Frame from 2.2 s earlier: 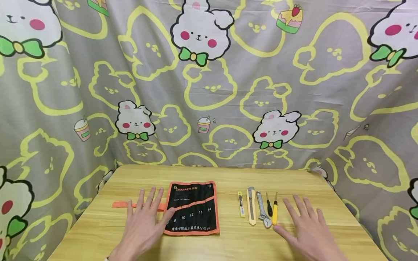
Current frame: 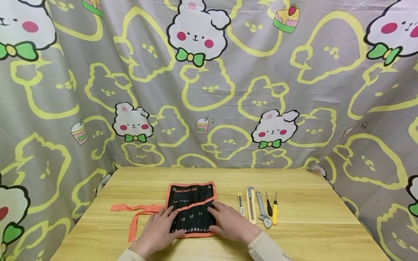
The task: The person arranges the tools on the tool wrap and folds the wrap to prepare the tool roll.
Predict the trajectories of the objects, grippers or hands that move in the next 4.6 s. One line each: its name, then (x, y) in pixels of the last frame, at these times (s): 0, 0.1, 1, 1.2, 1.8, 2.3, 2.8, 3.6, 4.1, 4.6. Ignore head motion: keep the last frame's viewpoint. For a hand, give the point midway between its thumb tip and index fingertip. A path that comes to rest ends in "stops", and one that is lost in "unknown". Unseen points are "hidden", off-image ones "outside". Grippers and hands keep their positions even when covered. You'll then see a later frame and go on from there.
black tool wrap with orange trim: (191, 209) (191, 209) (193, 209) (194, 209) (200, 213) (199, 214) stops
right hand: (208, 220) (207, 221) (205, 229) (202, 233) (198, 247) (197, 235) (205, 221) (203, 231) (199, 239) (207, 229)

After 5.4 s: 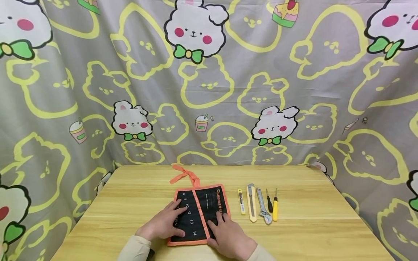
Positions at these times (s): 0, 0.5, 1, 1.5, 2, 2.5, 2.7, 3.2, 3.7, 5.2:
right hand: (206, 235) (206, 235) (207, 233) (220, 209) (241, 195) (243, 202) (242, 207) (243, 209) (243, 210) (240, 206)

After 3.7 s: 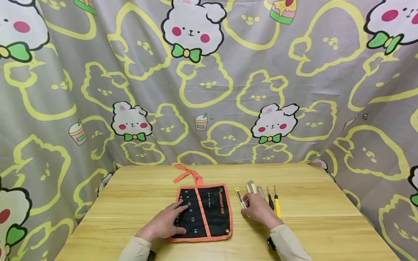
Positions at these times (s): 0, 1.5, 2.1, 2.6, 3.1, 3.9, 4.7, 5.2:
small yellow blade case: (240, 199) (238, 199) (240, 195) (236, 196) (233, 201) (229, 209) (223, 227) (221, 231)
right hand: (244, 209) (240, 205) (244, 199) (242, 200) (239, 205) (237, 212) (231, 228) (229, 232)

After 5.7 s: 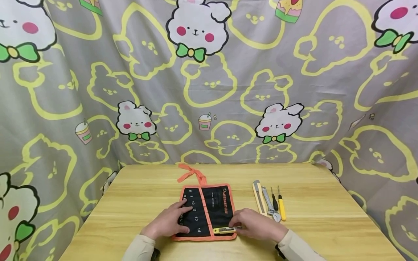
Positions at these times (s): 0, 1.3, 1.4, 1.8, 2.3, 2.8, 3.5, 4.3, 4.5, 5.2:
small yellow blade case: (225, 231) (224, 231) (224, 231) (221, 229) (218, 231) stops
right hand: (232, 233) (235, 231) (236, 231) (235, 229) (229, 230) (224, 232) (217, 236) (251, 199) (257, 196) (258, 197)

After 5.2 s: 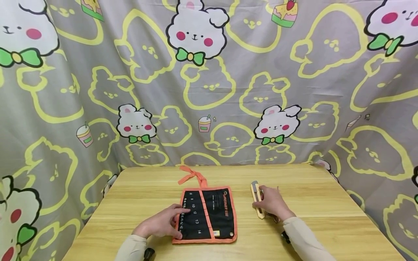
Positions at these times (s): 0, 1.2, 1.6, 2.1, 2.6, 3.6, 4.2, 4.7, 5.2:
pale yellow utility knife: (257, 200) (245, 197) (239, 208) (235, 217) (234, 220) (228, 221) (226, 222) (224, 221) (222, 221)
right hand: (258, 198) (249, 203) (245, 212) (241, 220) (240, 224) (234, 223) (232, 223) (230, 222) (227, 224)

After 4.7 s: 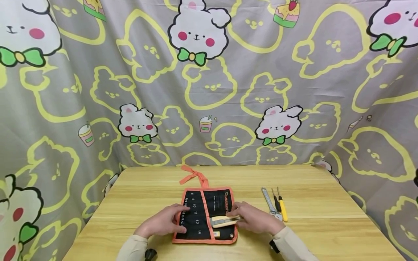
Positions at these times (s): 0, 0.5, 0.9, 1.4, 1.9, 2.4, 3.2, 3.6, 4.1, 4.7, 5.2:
pale yellow utility knife: (225, 221) (223, 222) (223, 222) (227, 222) (229, 222) (229, 218) (227, 219) (227, 220) (227, 218) (229, 220) (239, 218)
left hand: (188, 222) (188, 223) (187, 223) (181, 222) stops
right hand: (231, 222) (228, 224) (228, 225) (239, 226) (246, 223) (247, 220) (245, 222) (244, 221) (245, 219) (241, 224) (252, 223)

